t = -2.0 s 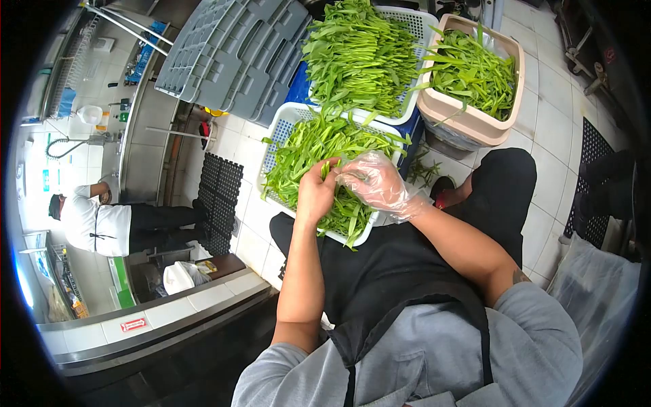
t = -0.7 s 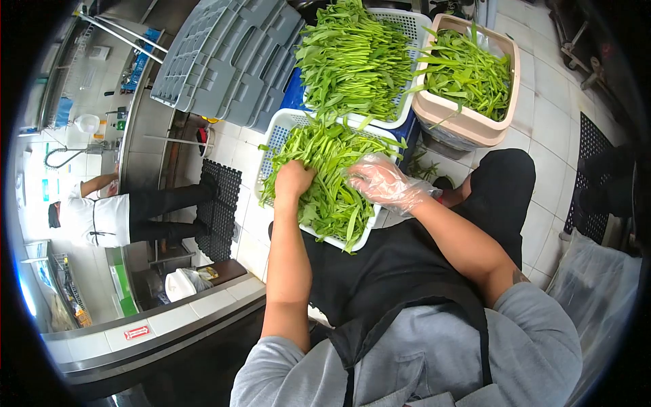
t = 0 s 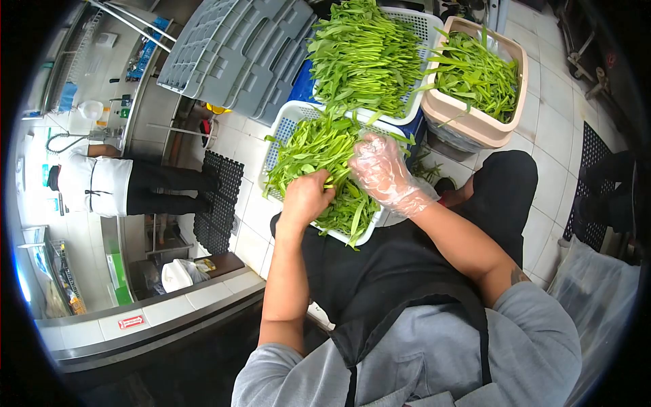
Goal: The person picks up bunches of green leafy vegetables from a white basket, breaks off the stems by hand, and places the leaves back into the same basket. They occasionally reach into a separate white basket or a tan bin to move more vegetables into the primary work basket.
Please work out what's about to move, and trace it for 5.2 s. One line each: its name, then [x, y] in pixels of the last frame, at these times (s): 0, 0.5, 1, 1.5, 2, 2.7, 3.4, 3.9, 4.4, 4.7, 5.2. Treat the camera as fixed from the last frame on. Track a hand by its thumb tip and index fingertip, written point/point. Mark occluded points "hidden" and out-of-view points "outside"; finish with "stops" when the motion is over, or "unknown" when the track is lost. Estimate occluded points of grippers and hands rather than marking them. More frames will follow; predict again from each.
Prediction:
bunch of leafy green stems: [323, 169] [323, 171] [330, 171] [329, 175] [300, 153] [275, 164] [287, 199] [306, 175] [282, 186] [239, 218] [310, 181]
left hand: [330, 187]/[324, 181] [329, 175]/[331, 163] [337, 172]/[335, 166] [331, 189]/[329, 181] [306, 144]/[301, 133] [259, 149]/[261, 141] [290, 192]/[286, 182] [313, 164]/[312, 154] [278, 174]/[276, 165] [218, 198]/[218, 186] [315, 177]/[309, 166]
right hand: [359, 171]/[360, 166] [363, 169]/[359, 161] [356, 168]/[356, 165] [357, 186]/[363, 181] [380, 176]/[375, 168] [393, 141]/[383, 139] [342, 145]/[338, 141] [332, 152]/[328, 143] [377, 148]/[382, 145] [361, 160]/[361, 158] [343, 161]/[336, 148]

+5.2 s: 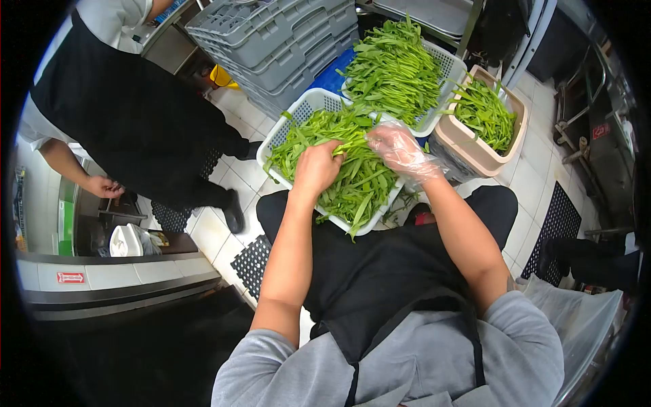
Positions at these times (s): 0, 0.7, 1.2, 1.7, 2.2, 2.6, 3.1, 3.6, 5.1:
bunch of leafy green stems: [336, 158] [332, 151] [343, 148] [273, 163] [342, 179] [309, 174] [343, 159] [341, 163] [332, 157]
left hand: [344, 155]/[337, 144] [339, 146]/[336, 130] [343, 152]/[338, 146] [256, 133]/[257, 138] [352, 167]/[347, 163] [310, 139]/[306, 128] [357, 140]/[352, 135] [354, 142]/[344, 139] [343, 135]/[341, 125]
right hand: [376, 147]/[370, 135] [366, 152]/[360, 135] [375, 144]/[378, 143] [368, 135]/[363, 125] [336, 171]/[347, 171] [355, 147]/[372, 162] [380, 134]/[386, 119] [366, 140]/[373, 138] [357, 119]/[353, 121]

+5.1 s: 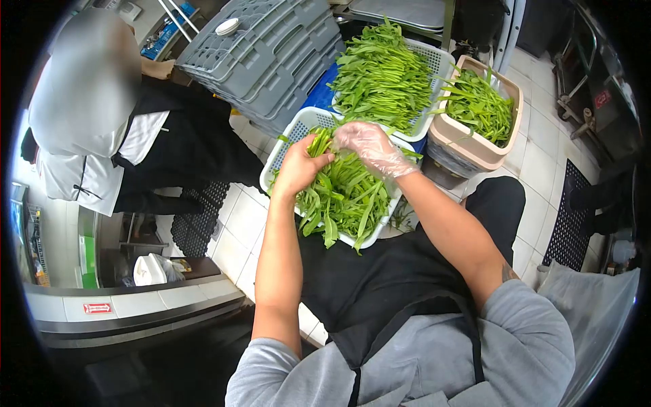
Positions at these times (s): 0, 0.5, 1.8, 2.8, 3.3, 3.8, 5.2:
bunch of leafy green stems: [323, 178] [276, 183] [277, 216] [315, 190] [326, 185] [287, 198] [297, 183]
left hand: [331, 155]/[329, 145] [256, 157]/[257, 154] [269, 193]/[260, 189] [321, 175]/[316, 170] [341, 180]/[335, 173] [280, 178]/[276, 174] [308, 166]/[303, 157]
right hand: [341, 138]/[338, 140] [348, 172]/[340, 167] [378, 158]/[370, 155] [349, 164]/[347, 159] [355, 170]/[354, 165] [339, 146]/[338, 142] [355, 163]/[352, 157]

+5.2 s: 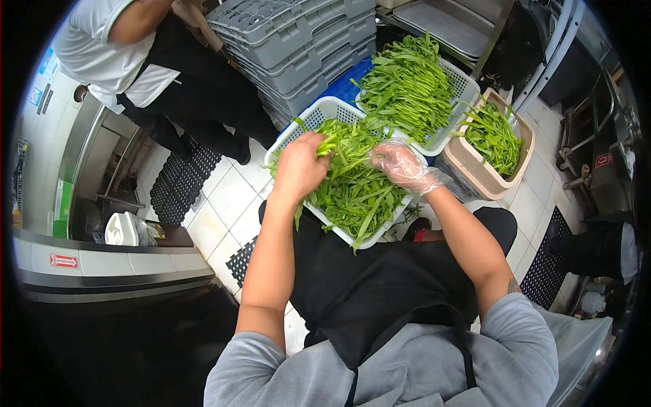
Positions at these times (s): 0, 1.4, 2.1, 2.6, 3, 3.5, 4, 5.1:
bunch of leafy green stems: [317, 168] [283, 189] [297, 202] [284, 215] [318, 183] [333, 176] [335, 172] [278, 211]
left hand: [333, 154]/[330, 144] [280, 161]/[278, 156] [298, 176]/[296, 175] [281, 186]/[279, 184] [333, 169]/[332, 155] [345, 162]/[343, 151] [354, 160]/[351, 152] [281, 190]/[271, 184]
right hand: [376, 162]/[373, 156] [384, 156]/[384, 151] [365, 145]/[363, 139] [357, 139]/[351, 132] [376, 129]/[363, 115] [384, 149]/[379, 145] [379, 153]/[376, 146] [358, 147]/[354, 146]

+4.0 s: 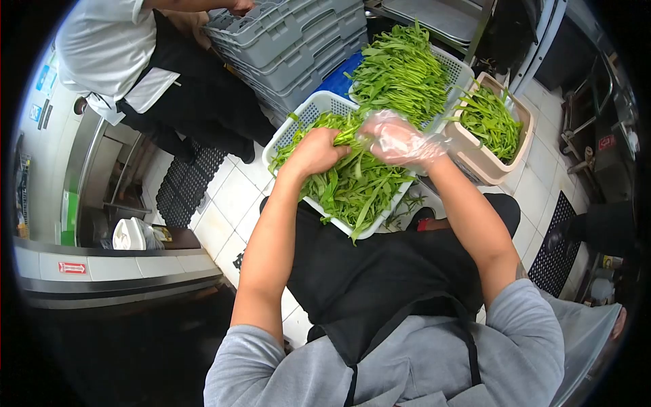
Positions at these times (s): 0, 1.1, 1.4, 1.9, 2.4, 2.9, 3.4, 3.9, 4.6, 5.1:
bunch of leafy green stems: [329, 163] [273, 204] [274, 200] [303, 156] [313, 157] [314, 160] [287, 192] [261, 189] [288, 164] [283, 171]
left hand: [347, 150]/[343, 143] [275, 183]/[266, 179] [279, 177]/[274, 171] [318, 134]/[314, 125] [327, 143]/[322, 137] [310, 157]/[309, 150] [288, 171]/[284, 163] [261, 170]/[251, 166] [281, 129]/[285, 120] [278, 137]/[284, 130]
right hand: [370, 141]/[367, 135] [352, 138]/[349, 137] [347, 124]/[343, 117] [353, 112]/[344, 110] [347, 135]/[346, 131] [332, 145]/[335, 144] [320, 116]/[320, 109] [338, 150]/[339, 145] [359, 137]/[349, 127] [363, 126]/[355, 117]

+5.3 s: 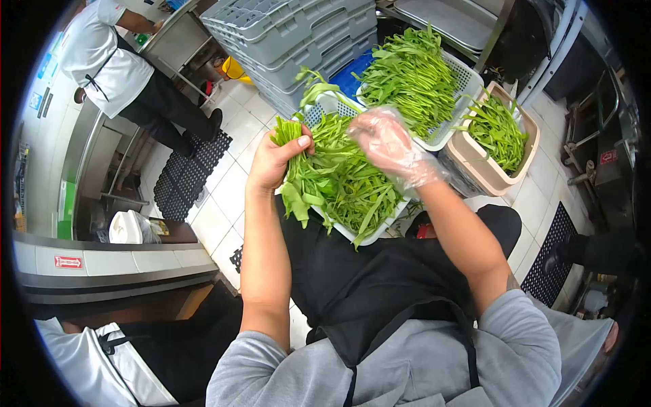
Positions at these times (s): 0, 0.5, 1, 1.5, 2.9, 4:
bunch of leafy green stems: [303, 173] [318, 169] [312, 166] [306, 162] [329, 156] [269, 196]
left hand: [307, 139]/[307, 133] [318, 134]/[313, 130] [307, 140]/[299, 137] [310, 153]/[303, 151] [336, 151]/[334, 144] [250, 174]/[256, 172]
right hand: [357, 132]/[355, 131] [332, 171]/[340, 165] [332, 168]/[341, 163] [341, 138]/[351, 146] [363, 144]/[367, 142] [327, 136]/[328, 129]

